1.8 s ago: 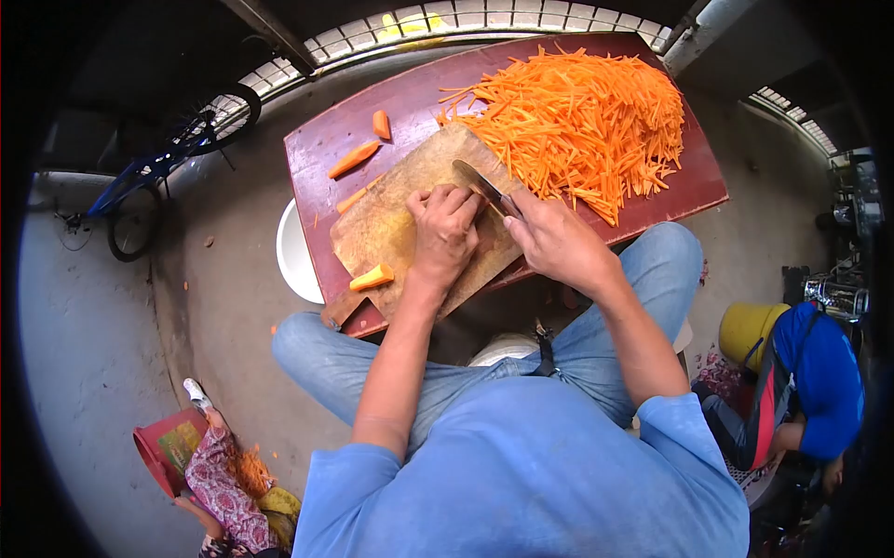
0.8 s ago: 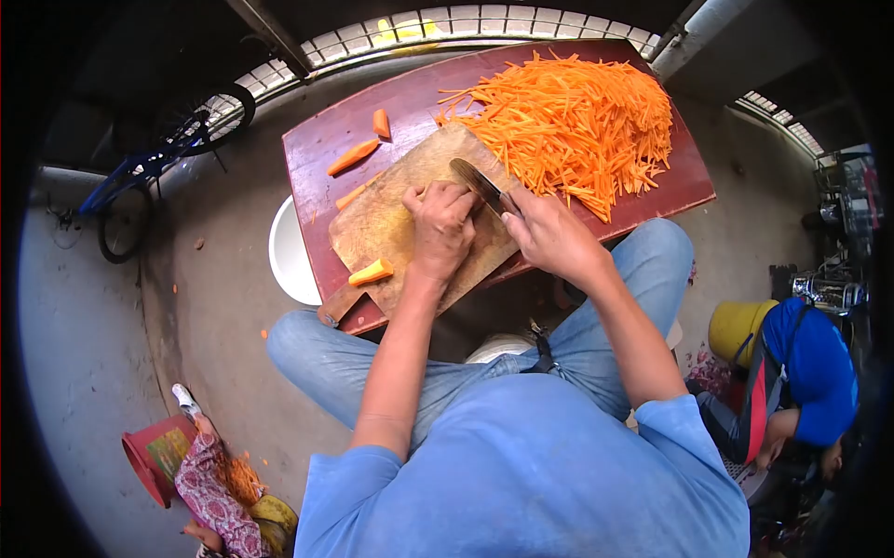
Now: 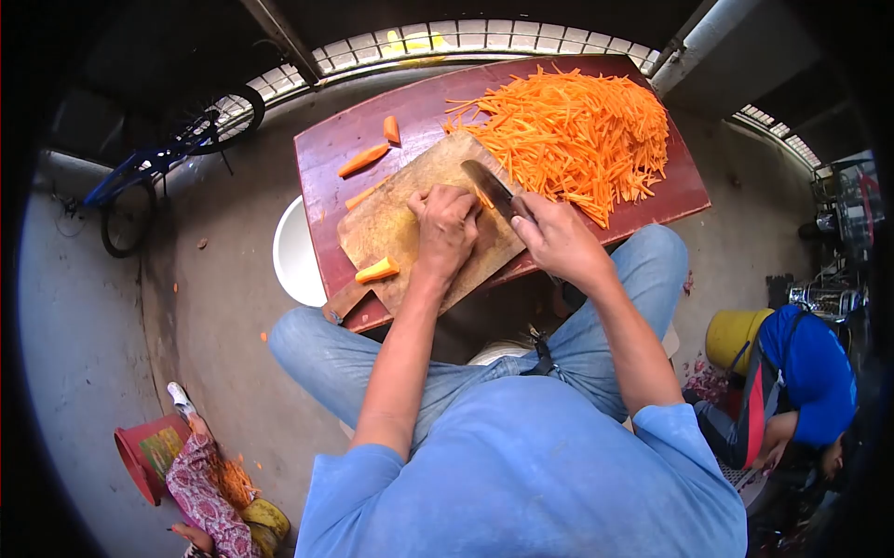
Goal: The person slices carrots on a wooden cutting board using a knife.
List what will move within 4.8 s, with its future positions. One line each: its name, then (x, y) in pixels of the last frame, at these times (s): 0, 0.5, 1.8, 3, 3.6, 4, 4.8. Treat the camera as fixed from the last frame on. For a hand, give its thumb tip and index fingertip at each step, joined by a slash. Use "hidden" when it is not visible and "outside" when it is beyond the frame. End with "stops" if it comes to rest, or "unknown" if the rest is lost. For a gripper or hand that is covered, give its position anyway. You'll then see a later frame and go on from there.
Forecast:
cleaver knife with dark blade: (493, 190) (522, 184) (565, 167) (507, 204) (501, 216) (507, 219) (502, 230)
peeled carrot chunk: (478, 206) (454, 192) hidden (470, 213) (461, 226) (471, 221) (465, 226)
left hand: (472, 208)/(478, 196) (463, 202)/(455, 168) (518, 134)/(514, 119) (465, 220)/(471, 198) (457, 244)/(474, 216) (472, 229)/(484, 202) (467, 232)/(466, 217)
right hand: (518, 220)/(521, 211) (545, 203)/(552, 205) (587, 205)/(591, 189) (536, 239)/(535, 218) (526, 254)/(525, 243) (531, 262)/(528, 245) (528, 268)/(522, 252)

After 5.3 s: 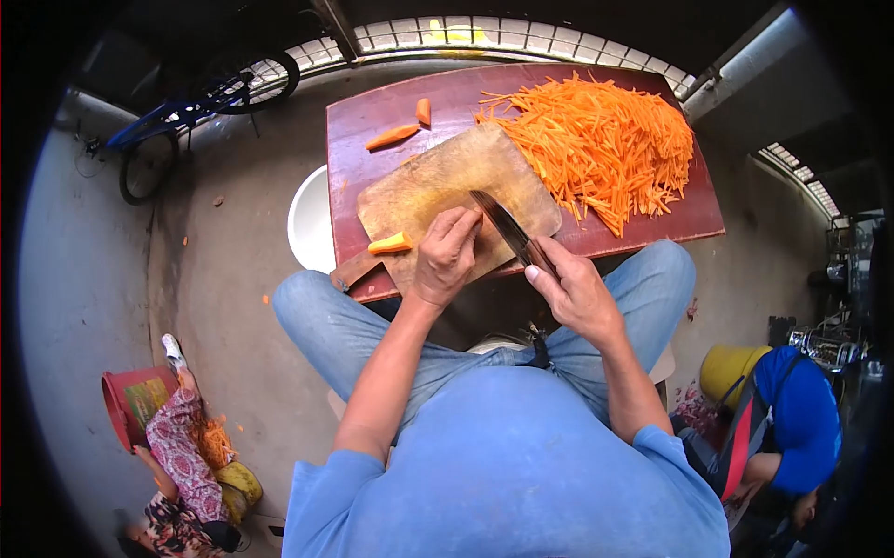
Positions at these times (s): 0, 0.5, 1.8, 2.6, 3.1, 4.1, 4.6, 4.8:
cleaver knife with dark blade: (501, 223) (510, 214) (500, 202) (496, 198) (487, 206) (484, 210) (488, 194) (488, 196)
right hand: (530, 268)/(531, 245) (539, 258)/(541, 246) (533, 246)/(534, 231) (527, 237)/(526, 227) (516, 249)/(516, 237) (509, 247)/(514, 238) (520, 233)/(524, 226) (520, 234)/(524, 229)

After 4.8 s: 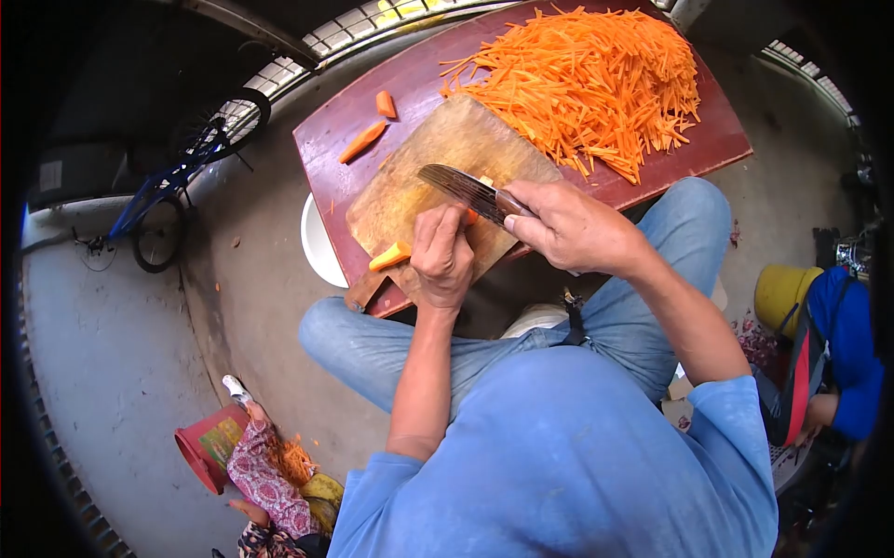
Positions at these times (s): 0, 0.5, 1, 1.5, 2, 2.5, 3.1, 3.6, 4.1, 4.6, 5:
cleaver knife with dark blade: (462, 190) (474, 212) (471, 167) (535, 184) (501, 197) (494, 206) (494, 196) (491, 191) (495, 188) (478, 191) (482, 202)
peeled carrot chunk: (467, 215) (462, 218) (461, 206) (465, 202) (442, 201) (459, 197) (436, 206) (422, 189) (457, 185) (464, 200) (464, 206)
flat carrot slice: (486, 181) (486, 181) (486, 181) (488, 192) (468, 204) (462, 203) (452, 226) (444, 245) hidden hidden hidden
left hand: (455, 224)/(461, 206) (454, 223)/(460, 207) (466, 213)/(458, 196) (481, 215)/(464, 181) (453, 208)/(436, 183) (470, 208)/(452, 180) (441, 216)/(430, 190) (431, 201)/(420, 178) (457, 205)/(444, 171) (467, 209)/(456, 187) (465, 215)/(459, 200)
right hand: (509, 225)/(516, 215) (501, 237)/(509, 228) (517, 198)/(513, 188) (566, 222)/(568, 220) (525, 230)/(525, 229) (518, 239)/(518, 238) (515, 238)/(523, 230) (515, 228)/(511, 221) (521, 224)/(527, 225) (511, 217)/(519, 221) (515, 238)/(525, 235)

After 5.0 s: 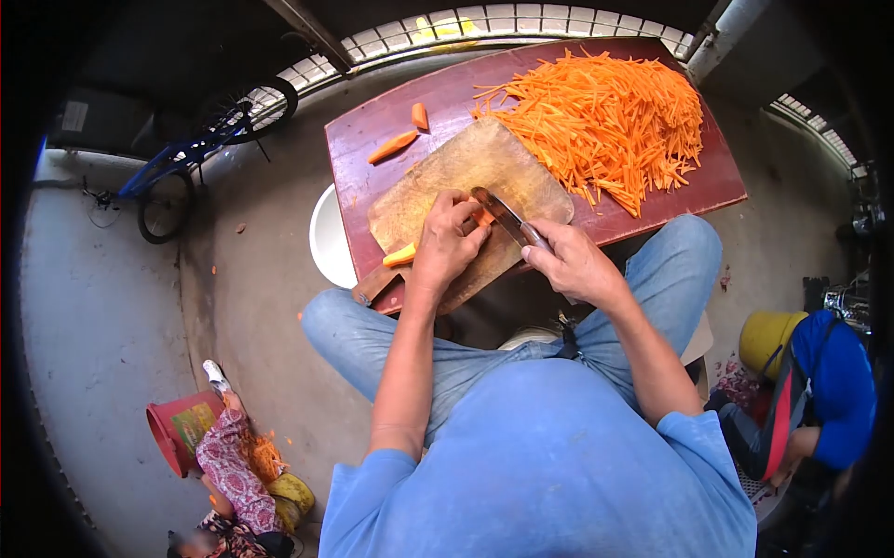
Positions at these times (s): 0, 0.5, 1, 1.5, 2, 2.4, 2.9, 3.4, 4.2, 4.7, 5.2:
cleaver knife with dark blade: (501, 213) (497, 216) (477, 203) (479, 207) (477, 207) (474, 206) (476, 212) (472, 210) (473, 211) (470, 214) (481, 222)
peeled carrot chunk: (482, 218) (480, 209) (471, 208) (472, 212) (474, 216) (475, 219) (475, 222) (473, 224) (473, 226) (458, 228) (442, 230)
left hand: (481, 225)/(478, 211) (484, 229)/(481, 214) (481, 228)/(481, 213) (478, 226)/(478, 212) (473, 230)/(477, 218) (465, 232)/(474, 218) (463, 230)/(472, 220) (463, 233)/(473, 220) (463, 232)/(471, 223) (462, 230)/(471, 221) (437, 217)/(435, 206)
right hand: (527, 248)/(536, 247) (521, 255)/(528, 247) (500, 241)/(506, 230) (506, 250)/(512, 238) (505, 248)/(512, 237) (503, 246)/(508, 234) (501, 254)/(509, 242) (495, 248)/(504, 242) (497, 247)/(509, 243) (492, 246)/(503, 242) (506, 251)/(518, 255)

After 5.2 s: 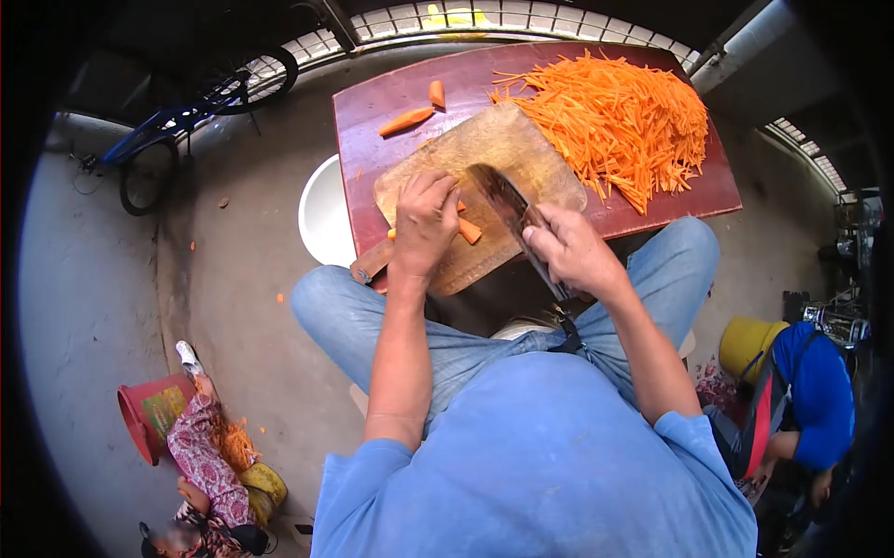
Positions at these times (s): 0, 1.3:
cleaver knife with dark blade: (504, 201) (524, 203)
peeled carrot chunk: (460, 206) (488, 202)
left hand: (456, 193)/(455, 181) (487, 206)/(486, 185)
right hand: (528, 232)/(538, 238) (548, 237)/(555, 231)

